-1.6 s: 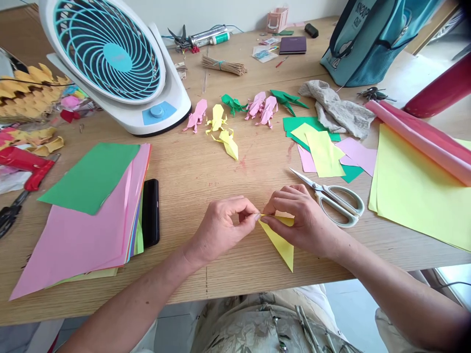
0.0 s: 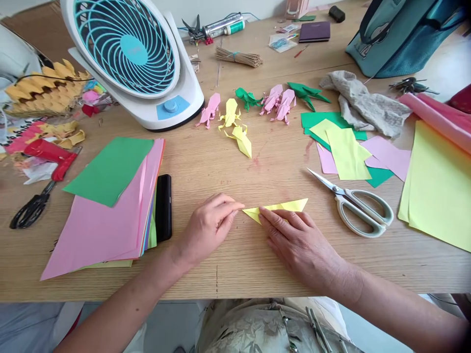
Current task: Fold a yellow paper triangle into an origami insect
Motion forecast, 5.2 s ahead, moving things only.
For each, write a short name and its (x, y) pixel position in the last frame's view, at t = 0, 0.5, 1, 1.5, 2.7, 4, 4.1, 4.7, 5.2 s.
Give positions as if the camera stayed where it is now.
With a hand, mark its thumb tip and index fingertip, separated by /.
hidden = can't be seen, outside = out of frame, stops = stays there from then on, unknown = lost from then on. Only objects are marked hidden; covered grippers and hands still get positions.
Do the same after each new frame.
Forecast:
folded yellow paper triangle: (276, 210) (279, 209) (282, 218) (282, 217) (276, 213) (281, 218) stops
left hand: (235, 210)/(246, 208) (241, 226)/(252, 215) (248, 232)/(261, 217) (256, 238)/(262, 215) (250, 239)/(256, 215) (248, 240)/(255, 215) (248, 240)/(256, 215) (247, 240)/(256, 215) (258, 219)/(259, 203)
right hand: (270, 238)/(259, 220) (273, 250)/(261, 227) (319, 301)/(298, 277) (287, 269)/(283, 243) (254, 246)/(269, 205) (282, 230)/(296, 197) (281, 230)/(299, 197) (281, 231)/(291, 197) (290, 223)/(307, 194)

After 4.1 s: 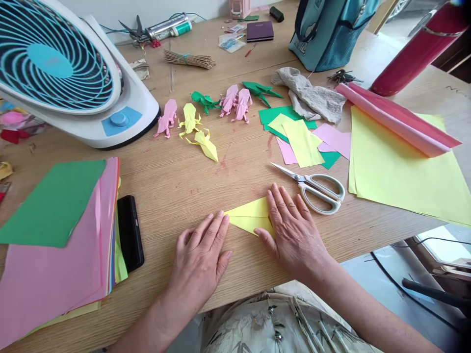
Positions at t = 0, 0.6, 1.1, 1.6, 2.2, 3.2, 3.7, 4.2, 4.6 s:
folded yellow paper triangle: (253, 216) (252, 216) (254, 216) (260, 217) (271, 210) (240, 188) (238, 188) (230, 202) (235, 211)
left hand: (226, 245)/(230, 219) (225, 245)/(230, 218) (231, 222)/(231, 206) (247, 215)/(243, 209) (239, 210)/(245, 216) (219, 185)/(215, 191) (200, 173)/(204, 185) (207, 175)/(207, 194) (213, 178)/(214, 196)
right hand: (255, 228)/(267, 192) (256, 228)/(260, 194) (263, 219)/(274, 187) (283, 216)/(281, 190) (259, 212)/(246, 211) (245, 183)/(250, 195) (245, 187)/(254, 201) (247, 184)/(245, 181) (243, 199)/(241, 199)

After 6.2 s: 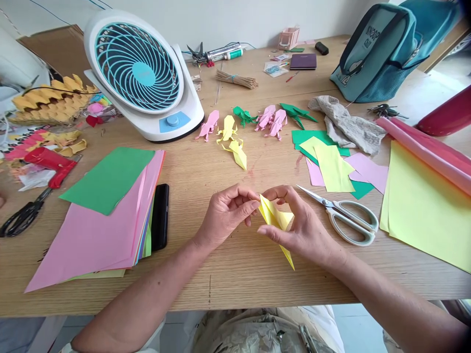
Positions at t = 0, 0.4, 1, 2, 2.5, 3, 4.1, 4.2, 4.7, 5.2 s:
folded yellow paper triangle: (277, 220) (276, 201) (279, 207) (268, 216) (271, 222) (279, 216) (278, 213) (279, 213) stops
left hand: (262, 203)/(259, 203) (257, 206)/(255, 207) (263, 220)/(261, 223) unknown
right hand: (259, 227)/(265, 202) (283, 209)/(287, 186) (272, 217)/(272, 194) (250, 240)/(236, 230) (278, 217)/(270, 204) (291, 198)/(291, 177) (276, 212)/(279, 184) (276, 212)/(281, 182) (279, 210)/(294, 170) (297, 216)/(286, 200)

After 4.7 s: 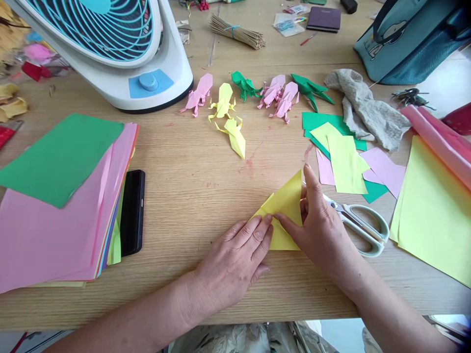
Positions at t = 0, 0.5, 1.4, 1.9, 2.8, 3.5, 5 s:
folded yellow paper triangle: (283, 214) (284, 216) (282, 219) (259, 232) (247, 229) (253, 233) (260, 233)
left hand: (270, 265)/(273, 229) (270, 263)/(271, 228) (278, 266)/(278, 226) (253, 270)/(258, 241) (261, 281)/(260, 238) (256, 271)/(262, 236) (254, 251)/(261, 221)
right hand: (281, 211)/(307, 166) (304, 225)/(293, 205) (300, 266)/(296, 239) (318, 266)/(313, 242) (262, 243)/(255, 217) (265, 261)/(271, 221) (297, 235)/(301, 207)

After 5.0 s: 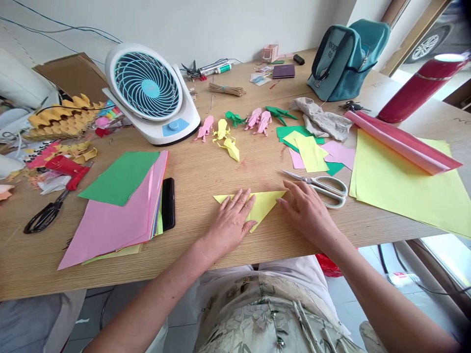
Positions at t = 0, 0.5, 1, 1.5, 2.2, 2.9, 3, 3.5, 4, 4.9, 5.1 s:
folded yellow paper triangle: (255, 206) (255, 208) (255, 210) (255, 210) (254, 210) (252, 211) (252, 211) (249, 209) stops
left hand: (253, 220)/(255, 199) (254, 224)/(254, 203) (249, 217)/(256, 205) (248, 217)/(257, 206) (250, 217)/(258, 204) (246, 215)/(253, 205) (246, 215)/(253, 205) (237, 203)/(245, 201) stops
right hand: (278, 199)/(280, 183) (273, 195)/(277, 187) (273, 195)/(277, 180) (274, 193)/(277, 183) (269, 201)/(281, 208) (269, 205)/(261, 202) (268, 208)/(260, 204) (268, 202)/(262, 199) (268, 201)/(262, 197) (263, 216)/(249, 212) (263, 218)/(250, 213)

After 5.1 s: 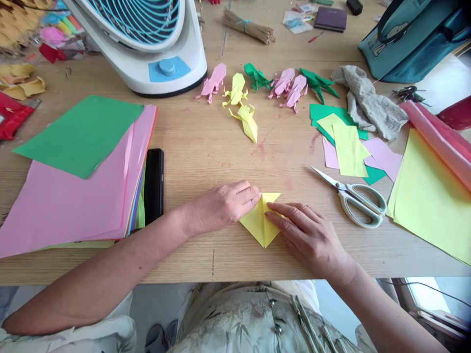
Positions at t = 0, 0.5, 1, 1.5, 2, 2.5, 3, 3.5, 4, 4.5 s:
left hand: (251, 200)/(259, 197) (250, 199)/(259, 197) (251, 199)/(262, 198) (250, 199)/(261, 196) (251, 201)/(264, 197) (251, 200)/(266, 198) (258, 209)/(262, 198) (258, 209)/(262, 197) (258, 208)/(262, 197) (254, 200)/(262, 196)
right hand: (282, 226)/(266, 217) (282, 229)/(265, 218) (284, 229)/(267, 217) (286, 230)/(267, 217) (281, 234)/(267, 219) (275, 231)/(268, 221) (269, 230)/(270, 221) (268, 232)/(270, 219) stops

